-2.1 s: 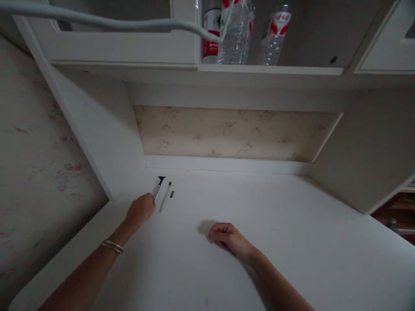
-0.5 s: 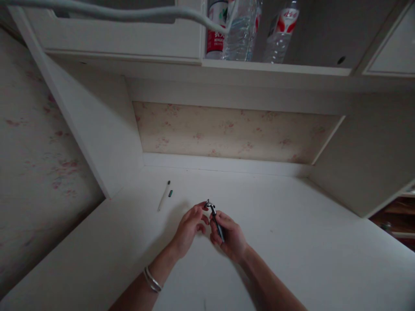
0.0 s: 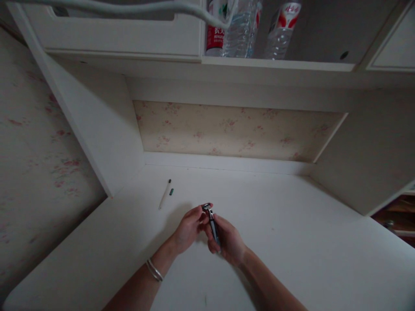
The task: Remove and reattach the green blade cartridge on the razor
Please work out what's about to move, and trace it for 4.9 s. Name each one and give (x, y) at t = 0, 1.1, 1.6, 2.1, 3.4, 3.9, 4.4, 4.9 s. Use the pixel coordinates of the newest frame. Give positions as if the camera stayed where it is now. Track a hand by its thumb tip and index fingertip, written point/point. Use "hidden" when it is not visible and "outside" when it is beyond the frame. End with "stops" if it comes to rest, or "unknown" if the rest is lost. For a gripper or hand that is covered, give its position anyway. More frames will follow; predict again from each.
black and silver razor handle: (214, 228) (217, 230) (220, 222) (221, 221) (213, 207) stops
green blade cartridge: (207, 206) (209, 208) (201, 202) (200, 202) (208, 211) (210, 212) (215, 212) (214, 213)
left hand: (201, 208)/(211, 205) (205, 212)/(214, 208) (196, 203)/(206, 202) (196, 203)/(205, 203) (210, 221)/(206, 206) (213, 220)/(209, 209) (209, 216)/(210, 205) (207, 215)/(212, 211)
right hand: (214, 213)/(206, 223) (214, 215)/(213, 233) (222, 210)/(213, 220) (219, 209)/(213, 211) (212, 219)/(209, 209) stops

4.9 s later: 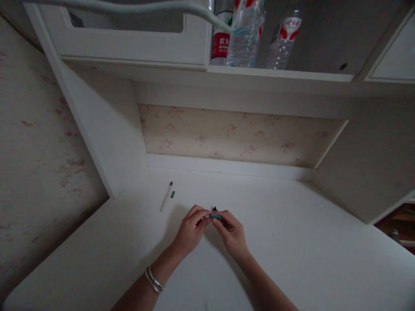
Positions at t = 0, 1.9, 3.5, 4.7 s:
black and silver razor handle: (215, 210) (221, 217) (217, 209) (217, 209)
green blade cartridge: (216, 217) (195, 201) stops
white toothbrush with dark bristles: (166, 197) (166, 197) (178, 190) (205, 220)
left hand: (209, 218)/(213, 214) (189, 206)/(191, 200) (188, 206)/(191, 201) (192, 206)/(195, 202)
right hand: (214, 220)/(211, 215) (222, 213)/(225, 217) (179, 202)/(179, 198) (205, 222)/(203, 235)

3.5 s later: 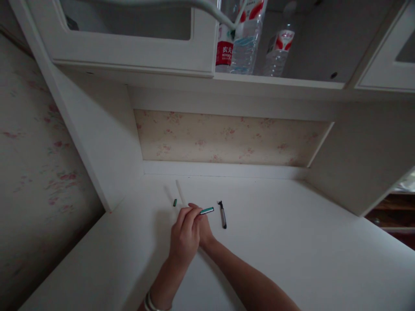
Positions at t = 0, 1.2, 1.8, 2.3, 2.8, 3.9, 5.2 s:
white toothbrush with dark bristles: (182, 198) (216, 229) (215, 230) (218, 228) (220, 226) (220, 228) (218, 230)
right hand: (186, 211)/(185, 207) (217, 231)/(215, 244) (216, 231)/(215, 245) (220, 228)/(218, 243) (221, 225)/(220, 242) (219, 231)/(217, 248) (219, 232)/(217, 249)

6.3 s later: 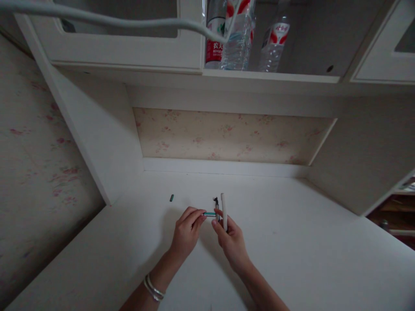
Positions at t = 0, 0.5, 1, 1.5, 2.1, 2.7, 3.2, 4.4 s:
green blade cartridge: (209, 214) (212, 217) (214, 218) (213, 219) (207, 209) (206, 209) (202, 208) (202, 208)
white toothbrush with dark bristles: (225, 218) (227, 218) (228, 218) (226, 219) (207, 224) (204, 225) (208, 222) (209, 222)
left hand: (204, 217)/(207, 214) (209, 217)/(212, 216) (206, 215)/(208, 224) (207, 216)/(208, 226) (199, 211)/(201, 219) stops
right hand: (215, 221)/(214, 213) (216, 220)/(215, 219) (217, 219)/(216, 219) (216, 221)/(215, 219) (210, 227)/(209, 242) stops

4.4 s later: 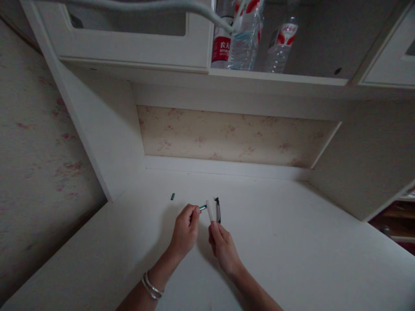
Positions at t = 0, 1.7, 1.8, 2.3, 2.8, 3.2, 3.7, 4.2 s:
green blade cartridge: (204, 207) (207, 208) (207, 208) (211, 210) (213, 212) (215, 217) (224, 216) (274, 208)
white toothbrush with dark bristles: (212, 221) (245, 209) (256, 209) (276, 217) stops
left hand: (199, 210)/(201, 216) (200, 210)/(202, 217) (200, 210)/(202, 217) (203, 212)/(203, 219) (206, 214)/(206, 221) (209, 216)/(210, 223) (211, 217)/(212, 226) (215, 224)/(210, 237)
right hand: (211, 224)/(210, 240) (245, 209)/(240, 209) (253, 209)/(250, 211) (272, 215)/(271, 219) (265, 210)/(267, 210) (221, 225)/(216, 214) (228, 220)/(224, 216) (276, 210)/(273, 209)

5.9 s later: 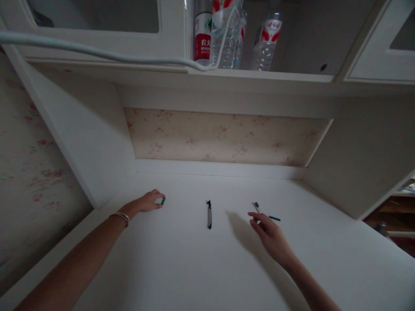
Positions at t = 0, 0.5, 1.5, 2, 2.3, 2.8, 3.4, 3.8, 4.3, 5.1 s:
black and silver razor handle: (209, 215) (209, 215) (209, 209) (214, 215) (213, 228) (204, 236) (203, 243) (202, 244) (202, 244) (205, 247)
green blade cartridge: (163, 201) (165, 201) (191, 215) (189, 221) (188, 218) (182, 214) (186, 220) (191, 223) (192, 224) (190, 227)
left hand: (162, 207)/(165, 199) (164, 206)/(167, 199) (198, 222)/(196, 210) (195, 228)/(193, 214) (195, 224)/(190, 214) (182, 213)/(188, 213) (185, 222)/(194, 217) (189, 226)/(196, 219) (190, 228)/(196, 219) (190, 232)/(198, 222)
right hand: (253, 221)/(248, 216) (218, 224)/(214, 219) (209, 213)/(211, 208) (212, 209)/(211, 208) (207, 221)/(211, 219) (204, 219)/(199, 231) (199, 226)/(198, 237) (199, 229)/(197, 242) (199, 230)/(197, 242) (200, 229)/(199, 245)

